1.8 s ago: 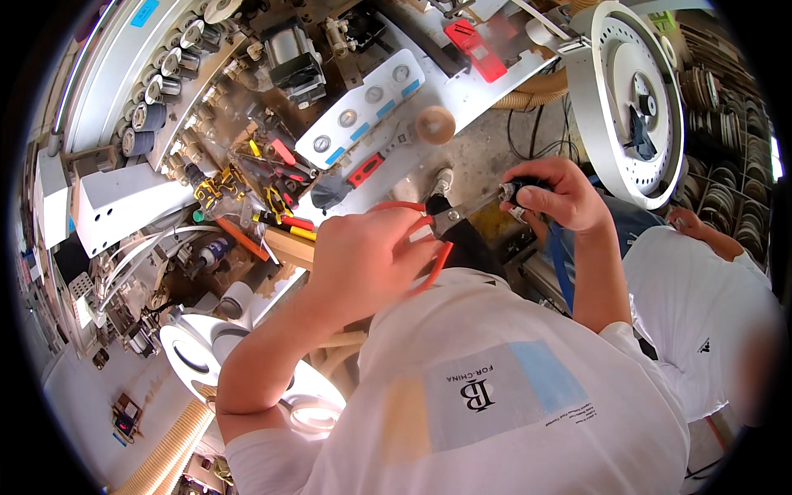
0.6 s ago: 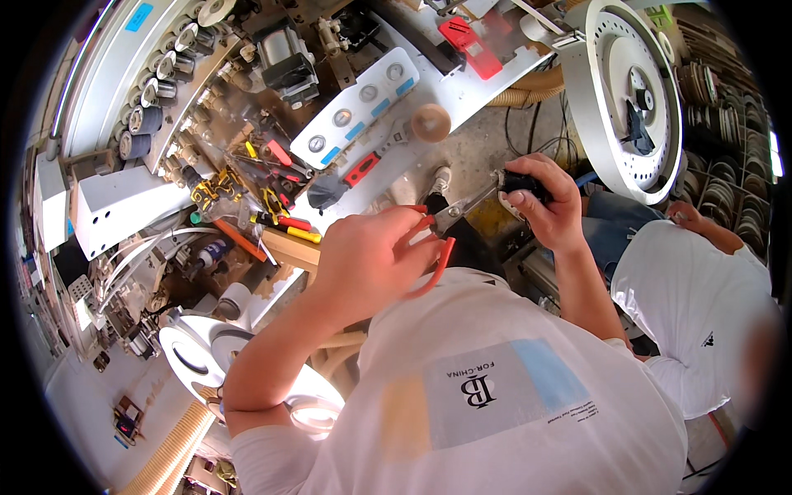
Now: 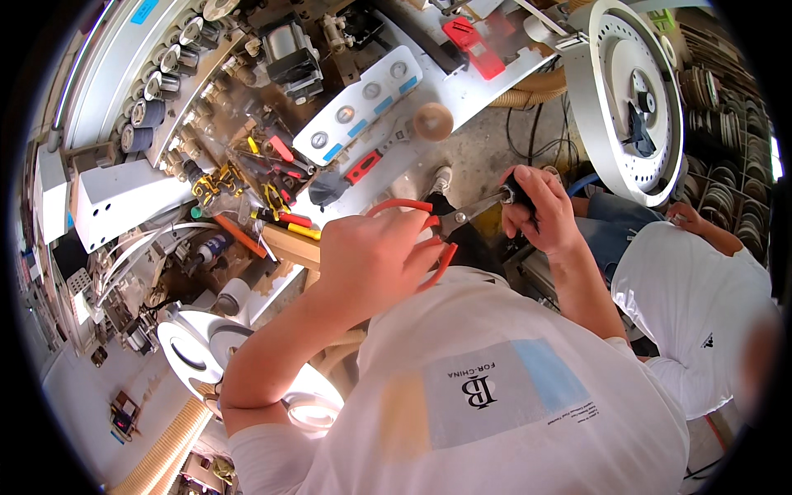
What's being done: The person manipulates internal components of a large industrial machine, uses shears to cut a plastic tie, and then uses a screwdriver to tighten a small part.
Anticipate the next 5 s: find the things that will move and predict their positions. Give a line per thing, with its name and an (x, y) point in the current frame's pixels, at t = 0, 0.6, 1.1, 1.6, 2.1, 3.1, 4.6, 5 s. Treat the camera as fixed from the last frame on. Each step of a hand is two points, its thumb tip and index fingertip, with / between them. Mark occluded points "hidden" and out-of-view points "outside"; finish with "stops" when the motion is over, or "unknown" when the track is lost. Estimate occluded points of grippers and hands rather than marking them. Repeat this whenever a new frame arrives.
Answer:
red-handled metal shears: (447, 225) (456, 228) (458, 226) (456, 227) (438, 220) (455, 248) (440, 225) (454, 255)
black valve with metal fitting: (517, 194) (525, 188) (523, 184) (520, 186) (526, 205) (523, 209) (504, 217) (521, 210)
left hand: (438, 248)/(426, 218) (448, 253)/(431, 229) (451, 252)/(436, 234) (452, 251)/(435, 231) (439, 252)/(428, 234) (451, 273)/(433, 244) (444, 249)/(436, 247) (453, 281)/(433, 253)
right hand: (521, 172)/(504, 192) (525, 191)/(508, 176) (540, 170)/(503, 168) (544, 172)/(502, 171) (554, 179)/(513, 201) (524, 205)/(505, 202) (518, 185)/(498, 216) (534, 180)/(502, 202)

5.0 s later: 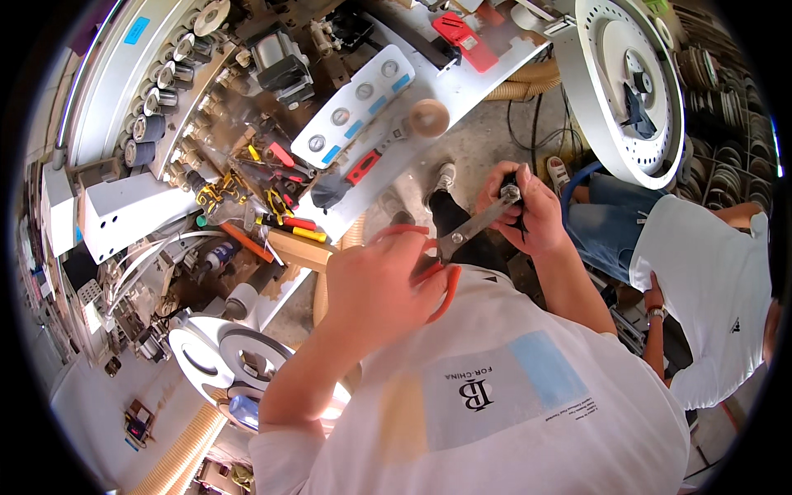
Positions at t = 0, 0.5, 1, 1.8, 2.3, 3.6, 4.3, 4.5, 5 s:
red-handled metal shears: (445, 246) (443, 232) (442, 238) (443, 237) (431, 237) (477, 205) (418, 187) (367, 167) (477, 193)
black valve with metal fitting: (512, 197) (499, 186) (498, 194) (495, 192) (487, 189) (471, 224) (474, 203) (508, 202) (494, 206)
left hand: (446, 272)/(424, 245) (443, 255)/(420, 239) (440, 262)/(423, 246) (444, 259)/(424, 251) (438, 258)/(413, 241) (454, 217)/(448, 199) (436, 187)/(420, 182) (394, 182)/(385, 185) (478, 220)/(456, 198)
right hand: (524, 165)/(493, 190) (508, 162)/(481, 184) (501, 159)/(481, 191) (500, 152)/(487, 190) (490, 152)/(477, 187) (464, 180)/(454, 202) (475, 168)/(468, 200) (509, 165)/(501, 207) (500, 168)/(484, 203)

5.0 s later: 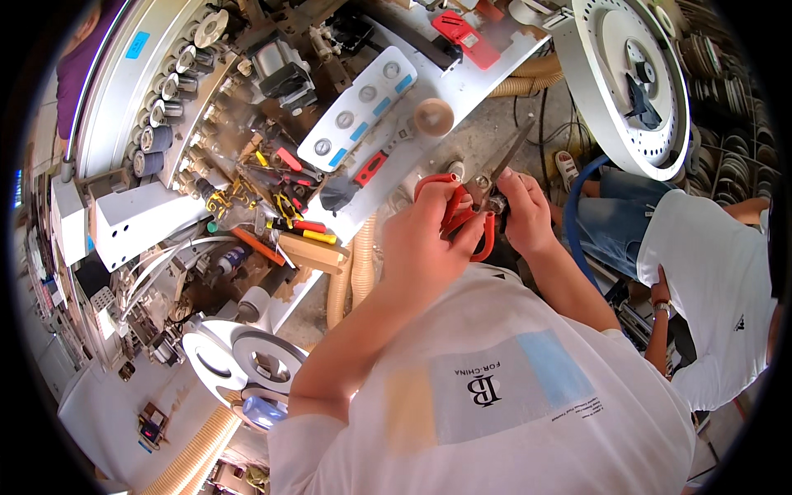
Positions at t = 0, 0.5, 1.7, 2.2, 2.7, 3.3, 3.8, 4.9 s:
red-handled metal shears: (478, 191) (446, 167) hidden hidden (338, 195) (344, 195) stops
black valve with metal fitting: (497, 203) (484, 207) (492, 184) (498, 208) (479, 208) (481, 207) (498, 211) (503, 169)
left hand: (481, 218)/(458, 197) (466, 205)/(448, 187) (393, 236)/(386, 247) (356, 195)/(354, 195) (360, 195)/(353, 197) (305, 179)/(303, 181) (307, 162)/(311, 170) (400, 256)/(412, 228)
right hand: (502, 165)/(487, 200) (489, 173)/(486, 201) (489, 147)/(487, 186) (491, 177)/(492, 205) (469, 179)/(475, 209) (473, 180)/(476, 207) (493, 184)/(493, 212) (495, 137)/(493, 162)

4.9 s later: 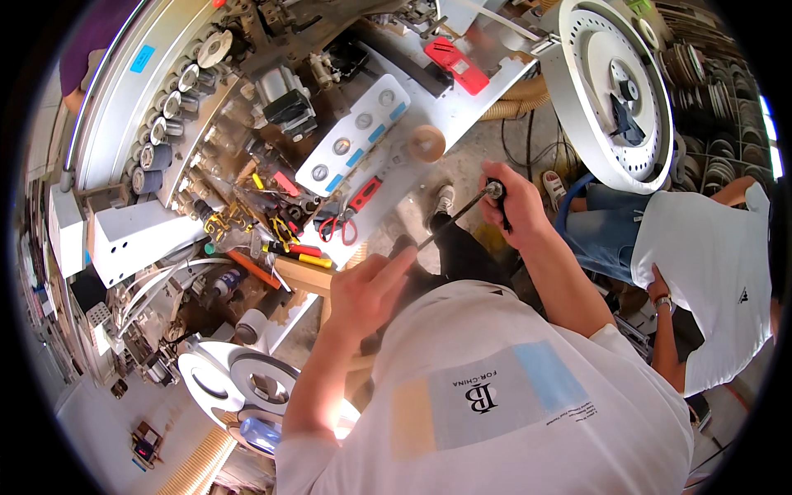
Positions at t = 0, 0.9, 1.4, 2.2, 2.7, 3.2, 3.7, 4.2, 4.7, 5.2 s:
black valve with metal fitting: (496, 193) (506, 170) (500, 165) (502, 169) (505, 173) (515, 169) (508, 203) (495, 213) (476, 207) (473, 208)
hooked tool with red and black handle: (436, 235) (463, 236) (460, 231) (457, 235) (457, 238) (417, 220) (432, 231) (434, 204) (435, 179) (442, 166)
left hand: (400, 278)/(412, 251) (446, 300)/(447, 257) (437, 277)/(448, 251) (417, 280)/(440, 259) (412, 286)/(441, 265) (390, 281)/(411, 253) (411, 297)/(414, 260) (394, 276)/(391, 254) (470, 236)/(445, 210) (474, 218)/(456, 198)
right hand: (489, 164)/(487, 187) (519, 143)/(503, 166) (500, 151)/(501, 156) (492, 164)/(498, 164) (493, 172)/(499, 158) (529, 148)/(513, 143) (511, 162)/(497, 175) (494, 169)/(487, 189) (489, 195)/(475, 187) (486, 201)/(476, 185)

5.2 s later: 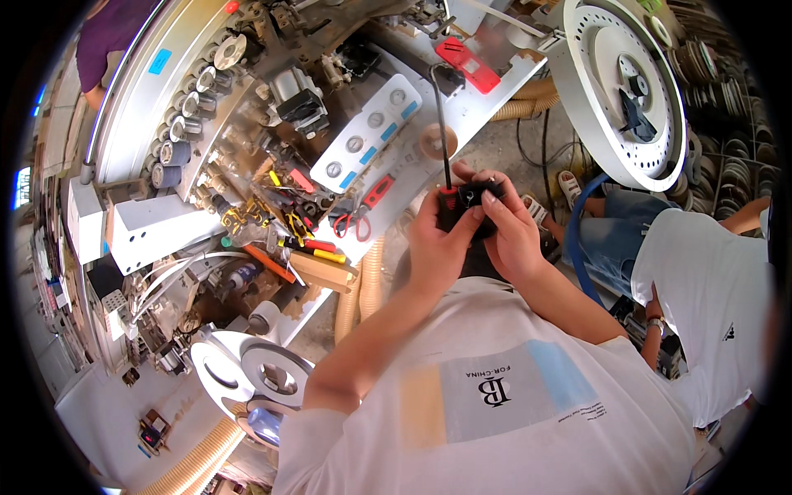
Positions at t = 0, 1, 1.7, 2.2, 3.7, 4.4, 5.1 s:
black valve with metal fitting: (475, 202) (459, 212) (469, 230) (521, 192) (505, 173) (497, 166) (495, 185)
hooked tool with red and black handle: (445, 161) (414, 172) (439, 197) (462, 228) (455, 231) (452, 225) (456, 234)
left hand: (477, 211)/(460, 192) (457, 233)/(448, 207) (462, 242)/(447, 221) (434, 270)/(430, 234) (436, 295)/(435, 254) (437, 287)/(435, 248) (430, 291)/(435, 251)
right hand: (487, 194)/(477, 178) (463, 230)/(463, 201) (467, 250)/(468, 215) (508, 207)/(533, 179) (516, 171)/(500, 154) (494, 174)/(496, 144) (512, 190)/(488, 157)

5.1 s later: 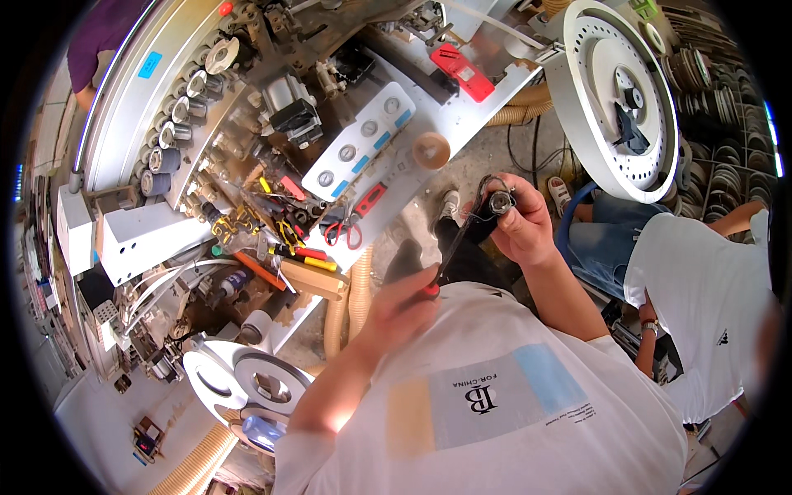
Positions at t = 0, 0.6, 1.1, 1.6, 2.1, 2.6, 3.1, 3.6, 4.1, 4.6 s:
black valve with metal fitting: (494, 208) (507, 211) (505, 210) (495, 205) (479, 212) (464, 230) (458, 243) (483, 196) (491, 221) (482, 216)
hooked tool with red and black handle: (452, 251) (456, 258) (453, 260) (364, 224) (292, 210) hidden hidden hidden hidden hidden
left hand: (426, 307)/(431, 268) (428, 310)/(433, 274) (425, 320)/(429, 274) (377, 261)/(379, 243) (307, 216)/(286, 212) (455, 249)/(447, 234) (441, 250)/(437, 252) (371, 257)/(367, 256) (278, 186)/(277, 189) (261, 191)/(264, 190)
right hand: (511, 214)/(488, 179) (518, 218)/(498, 188) (509, 222)/(495, 190) (503, 211)/(491, 184) (482, 219)/(474, 197) (467, 240)/(462, 217) (457, 253)/(445, 232) (484, 201)/(476, 183) (493, 225)/(489, 209) (486, 219)/(481, 204)

